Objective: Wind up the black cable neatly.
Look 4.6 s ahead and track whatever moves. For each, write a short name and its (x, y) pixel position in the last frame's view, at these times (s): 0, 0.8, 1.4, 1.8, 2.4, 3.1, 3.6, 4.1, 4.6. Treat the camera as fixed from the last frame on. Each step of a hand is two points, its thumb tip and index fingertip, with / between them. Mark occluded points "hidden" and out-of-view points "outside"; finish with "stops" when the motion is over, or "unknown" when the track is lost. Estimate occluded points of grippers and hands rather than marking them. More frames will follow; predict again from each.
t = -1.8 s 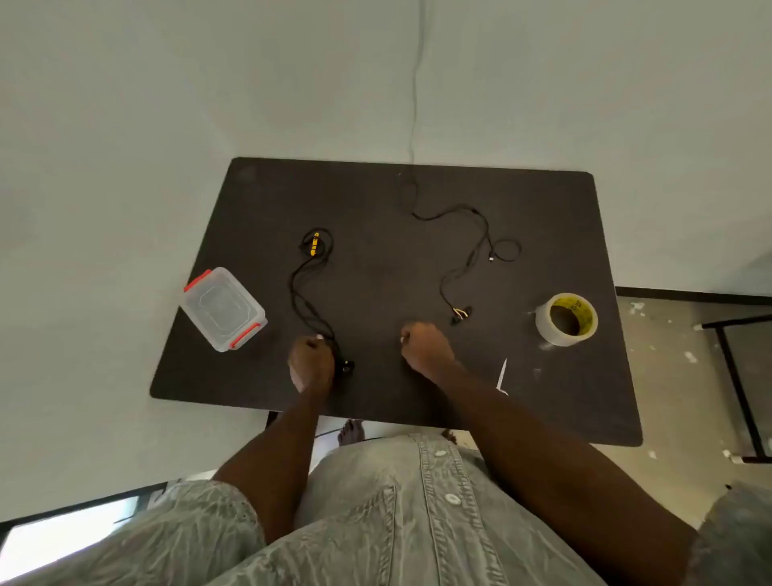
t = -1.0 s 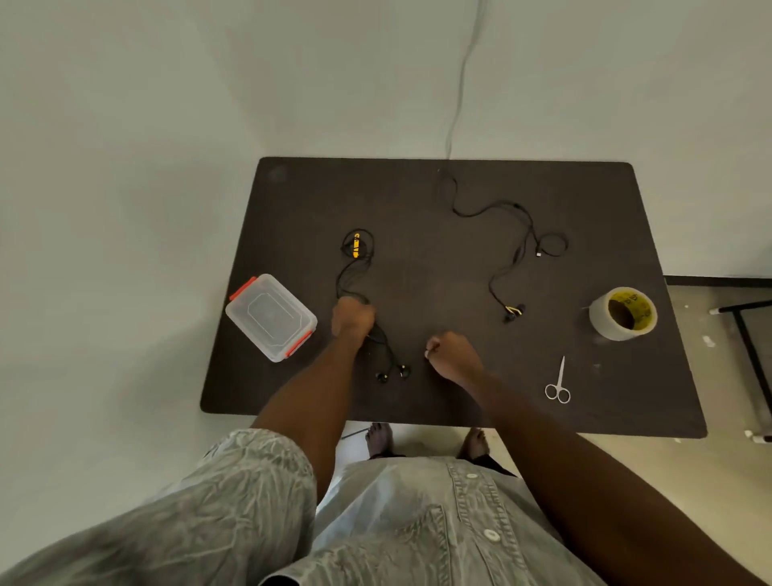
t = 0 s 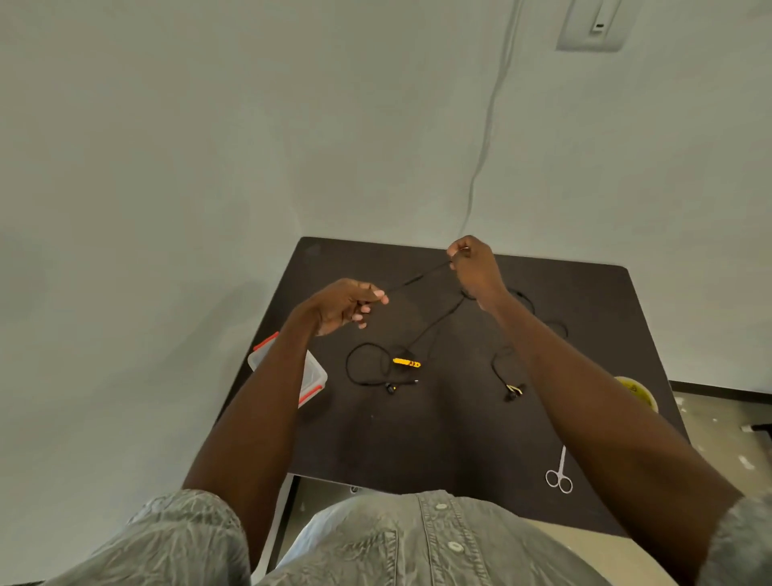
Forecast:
black earphone cable with yellow strap: (410, 348) (406, 354) (399, 350) (392, 347) (401, 334) (397, 347) (398, 337) (419, 352) (408, 296)
left hand: (380, 294)/(386, 305) (391, 293)/(399, 303) (356, 352)/(363, 353) (386, 358)/(386, 369) (346, 241)/(357, 249) (382, 228)/(389, 219) (375, 288)/(397, 275) (389, 249)/(401, 242) (363, 291)/(385, 281)
right hand: (462, 259)/(449, 256) (426, 315)/(414, 318) (413, 387)/(408, 377) (377, 378)/(379, 379) (380, 243)/(375, 254) (381, 281)/(373, 295) (413, 238)/(401, 251) (402, 283)/(393, 293) (403, 244)/(393, 256)

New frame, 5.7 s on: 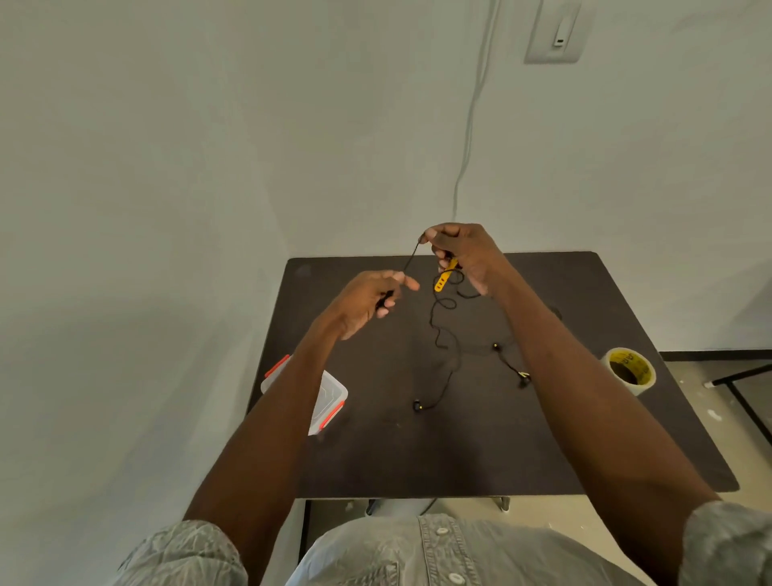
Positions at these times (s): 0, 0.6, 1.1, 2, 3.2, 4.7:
black earphone cable with yellow strap: (442, 288) (390, 301) (390, 278) (367, 272) (393, 271) (404, 291)
left hand: (398, 277)/(414, 290) (351, 254)/(342, 237) (365, 275)/(373, 261) (360, 242)/(363, 228) (390, 264)/(399, 262) (401, 284)/(420, 285)
right hand: (429, 234)/(422, 246) (394, 316)/(385, 314) (433, 244)/(427, 257) (395, 319)/(396, 340) (404, 285)/(404, 304) (411, 277)/(412, 293)

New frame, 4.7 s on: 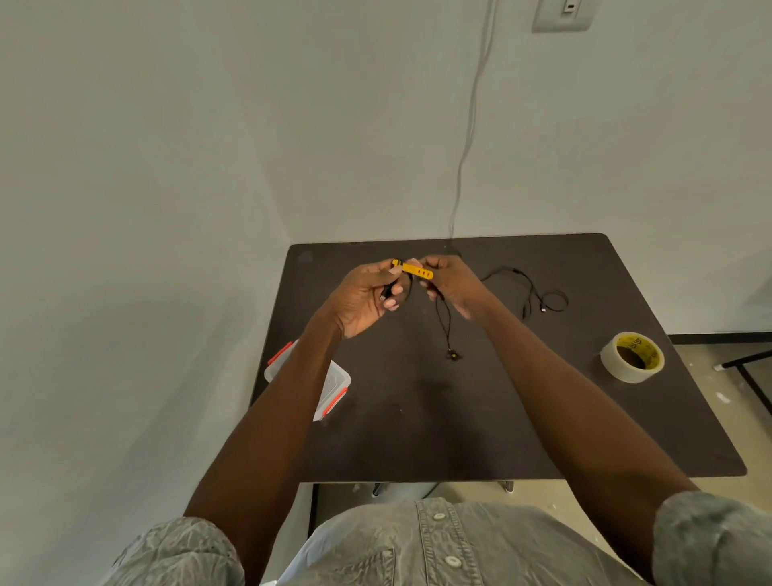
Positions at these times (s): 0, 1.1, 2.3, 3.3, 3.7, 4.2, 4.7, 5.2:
black earphone cable with yellow strap: (404, 278) (392, 295) (413, 309) (412, 316) (405, 311) (406, 310) (410, 315) (401, 309)
left hand: (400, 271)/(420, 271) (394, 283)/(412, 297) (413, 293)/(410, 305) (407, 311)/(412, 310) (401, 304)/(402, 303) (406, 303)/(405, 300) (410, 307)/(412, 303) (405, 301)/(412, 301)
right hand: (411, 263)/(412, 280) (415, 273)/(410, 282) (417, 302)/(411, 303) (420, 311)/(415, 301) (426, 316)/(424, 301) (429, 309)/(422, 302) (437, 301)/(431, 299) (428, 320)/(411, 302)

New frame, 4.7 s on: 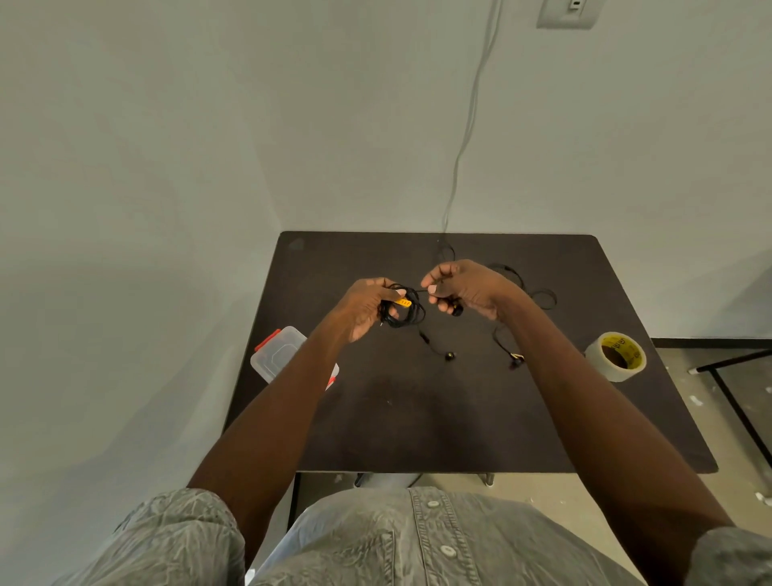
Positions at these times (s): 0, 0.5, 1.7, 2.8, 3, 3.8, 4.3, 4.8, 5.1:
black earphone cable with yellow strap: (403, 306) (394, 299) (372, 256) (383, 291) (380, 293) (380, 295) (386, 296) stops
left hand: (403, 298)/(405, 294) (399, 291)/(406, 292) (374, 240)/(372, 238) (386, 269)/(396, 271) (385, 277)/(392, 279) (382, 279)/(390, 283) (381, 276)/(390, 279) (380, 282)/(389, 283) (380, 283)/(391, 284)
right hand: (430, 293)/(425, 291) (421, 311)/(404, 293) (385, 317)/(379, 321) (389, 262)/(392, 262) (393, 270)/(389, 270) (406, 288)/(405, 294) (414, 284)/(405, 291) (401, 299)/(395, 293) (390, 301)/(392, 295)

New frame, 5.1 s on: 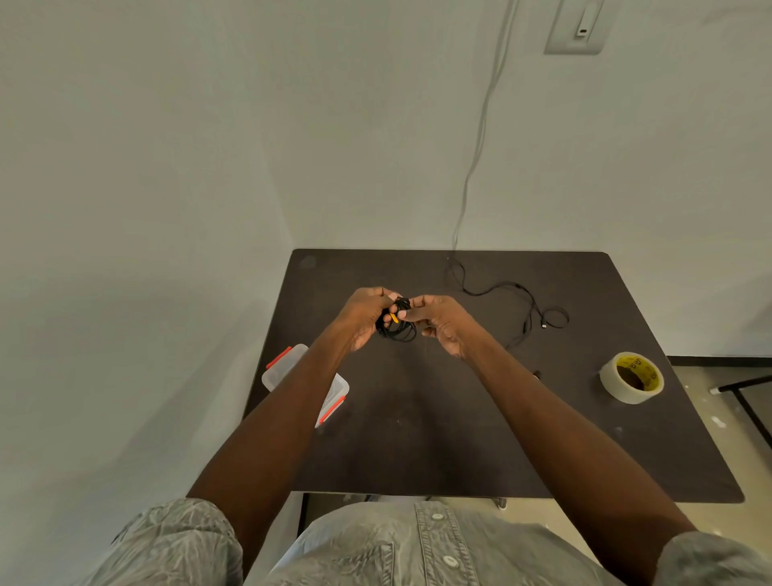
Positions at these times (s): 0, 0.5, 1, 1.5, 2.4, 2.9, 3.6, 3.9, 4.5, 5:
left hand: (391, 302)/(401, 303) (392, 299)/(401, 305) (391, 320)/(397, 318) (389, 322)/(395, 317) (398, 319)/(403, 315) (401, 318)/(407, 315) (395, 318)/(400, 310) (394, 313)/(398, 309) (393, 326)/(404, 305) (386, 328)/(403, 305)
right hand: (401, 320)/(403, 314) (407, 318)/(404, 311) (406, 317)/(400, 310) (405, 315)/(397, 309) (410, 320)/(425, 331) (419, 315)/(424, 316) (419, 317)/(421, 323) (426, 317)/(424, 318) (423, 318)/(429, 316) (427, 320)/(428, 311)

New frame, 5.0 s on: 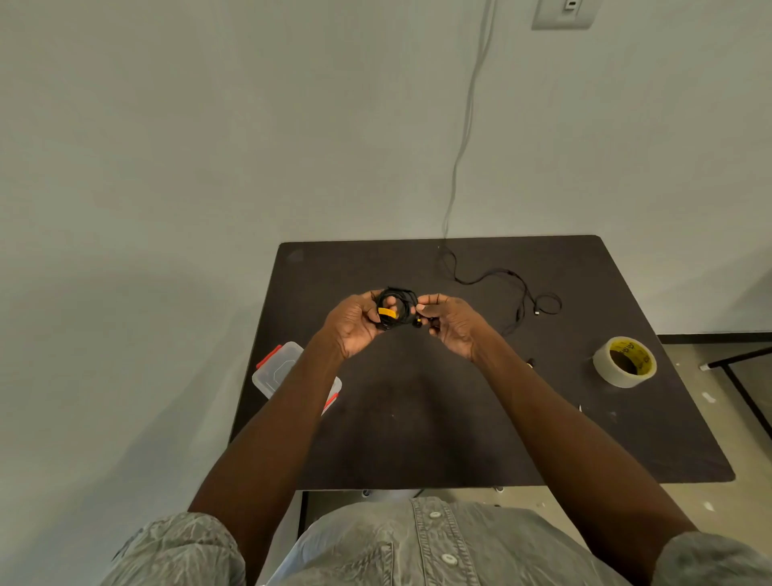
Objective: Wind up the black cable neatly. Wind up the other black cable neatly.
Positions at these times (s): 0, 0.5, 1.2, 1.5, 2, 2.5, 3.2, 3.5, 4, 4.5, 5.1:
black earphone cable with yellow strap: (396, 307) (393, 306) (400, 313) (406, 319) (417, 341) (426, 364) stops
left hand: (375, 323)/(393, 299) (378, 319)/(390, 296) (399, 304)/(405, 306) (396, 317)/(402, 317) (409, 330)/(411, 333) (416, 353)/(420, 352) (418, 367)/(416, 365) (420, 362)/(404, 360) (406, 353)/(402, 356) (464, 335)/(468, 332) (513, 314)/(512, 311)
right hand: (418, 313)/(418, 304) (416, 306)/(406, 303) (408, 310)/(409, 311) (419, 313)/(424, 306) (434, 336)/(438, 333) (439, 361)/(440, 358) (439, 365)/(432, 364) (437, 362)/(442, 348) (467, 363)/(462, 356) (553, 342)/(542, 341) (556, 300)/(563, 292)

